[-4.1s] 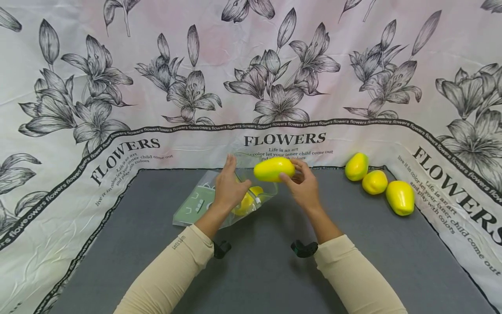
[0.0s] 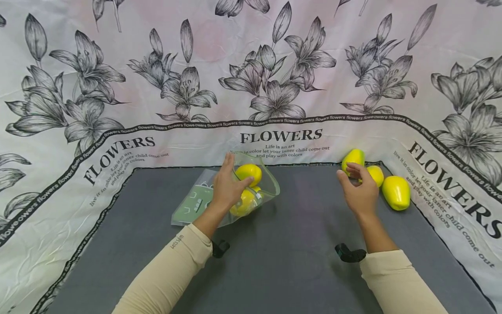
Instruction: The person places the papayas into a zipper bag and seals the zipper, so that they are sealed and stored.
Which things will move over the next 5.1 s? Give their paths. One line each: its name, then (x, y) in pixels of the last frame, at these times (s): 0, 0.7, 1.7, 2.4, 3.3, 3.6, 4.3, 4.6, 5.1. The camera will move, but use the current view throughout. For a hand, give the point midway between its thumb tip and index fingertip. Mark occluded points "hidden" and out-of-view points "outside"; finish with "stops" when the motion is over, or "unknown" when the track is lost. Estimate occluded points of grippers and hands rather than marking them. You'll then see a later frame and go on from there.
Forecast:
yellow papaya: (396, 193) (396, 193) (396, 192) (396, 192) (403, 195) (409, 196) (403, 192) (397, 187) (374, 179)
right hand: (347, 167) (403, 176) (407, 192) (405, 197) (415, 199) (425, 201) (421, 198) (415, 193) (393, 183)

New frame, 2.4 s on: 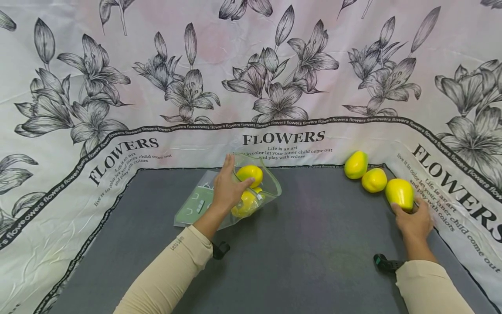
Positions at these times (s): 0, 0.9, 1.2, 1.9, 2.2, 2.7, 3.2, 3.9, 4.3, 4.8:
yellow papaya: (399, 194) (406, 198) (413, 198) (406, 194) (400, 190) (376, 182) (348, 177) (315, 177) (296, 176) (278, 180)
right hand: (409, 199) (419, 202) (429, 204) (425, 200) (419, 196) (397, 186) (370, 179) (335, 175) (318, 173) (299, 175)

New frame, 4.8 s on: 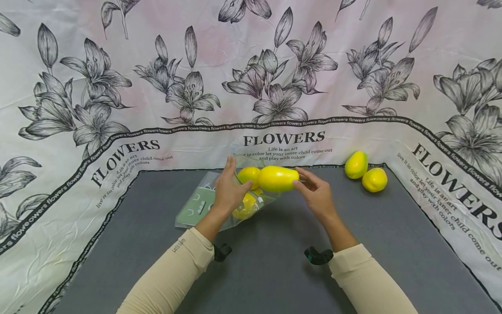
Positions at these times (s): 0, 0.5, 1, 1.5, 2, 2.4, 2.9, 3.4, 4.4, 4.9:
yellow papaya: (278, 180) (270, 181) (262, 183) (258, 182) (256, 183) (255, 185) (253, 190) hidden hidden hidden
right hand: (299, 175) (290, 176) (280, 178) (274, 178) (271, 180) (268, 183) (261, 189) (254, 188) (291, 180) (307, 179)

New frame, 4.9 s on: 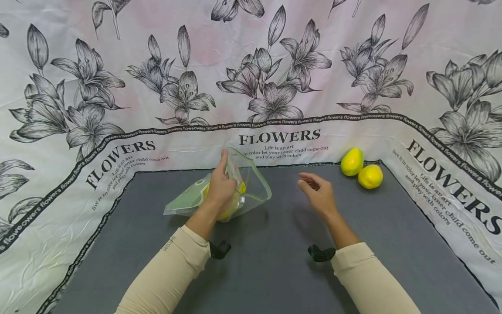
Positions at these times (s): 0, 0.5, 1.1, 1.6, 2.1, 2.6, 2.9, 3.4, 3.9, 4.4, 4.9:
yellow papaya: (370, 176) (370, 176) (370, 176) (369, 176) (369, 176) (373, 175) (376, 178) (382, 182) (380, 183) (372, 180) (359, 176)
right hand: (302, 177) (327, 173) (376, 168) (377, 174) (374, 173) (379, 175) (383, 178) (389, 183) (388, 184) (384, 180) (376, 176)

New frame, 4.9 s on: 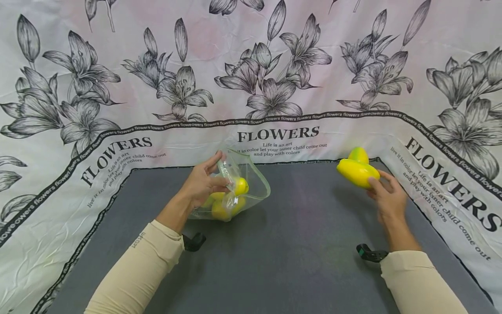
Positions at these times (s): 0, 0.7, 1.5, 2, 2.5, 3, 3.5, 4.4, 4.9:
yellow papaya: (358, 174) (335, 169) (310, 167) (287, 169) (268, 175) (258, 175) (252, 175) (248, 180) (248, 180)
left hand: (230, 166) (230, 166) (230, 164) (229, 163) (228, 162) (231, 161) (233, 160) (229, 156) (230, 155)
right hand: (374, 174) (354, 167) (329, 164) (307, 164) (287, 169) (277, 171) (272, 173) (279, 172) (301, 162)

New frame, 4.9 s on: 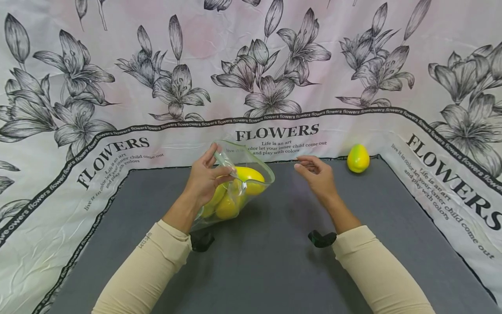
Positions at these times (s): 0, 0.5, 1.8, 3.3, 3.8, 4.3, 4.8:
right hand: (300, 162) (325, 152) (366, 152) (362, 161) (365, 160) (373, 163) (370, 164)

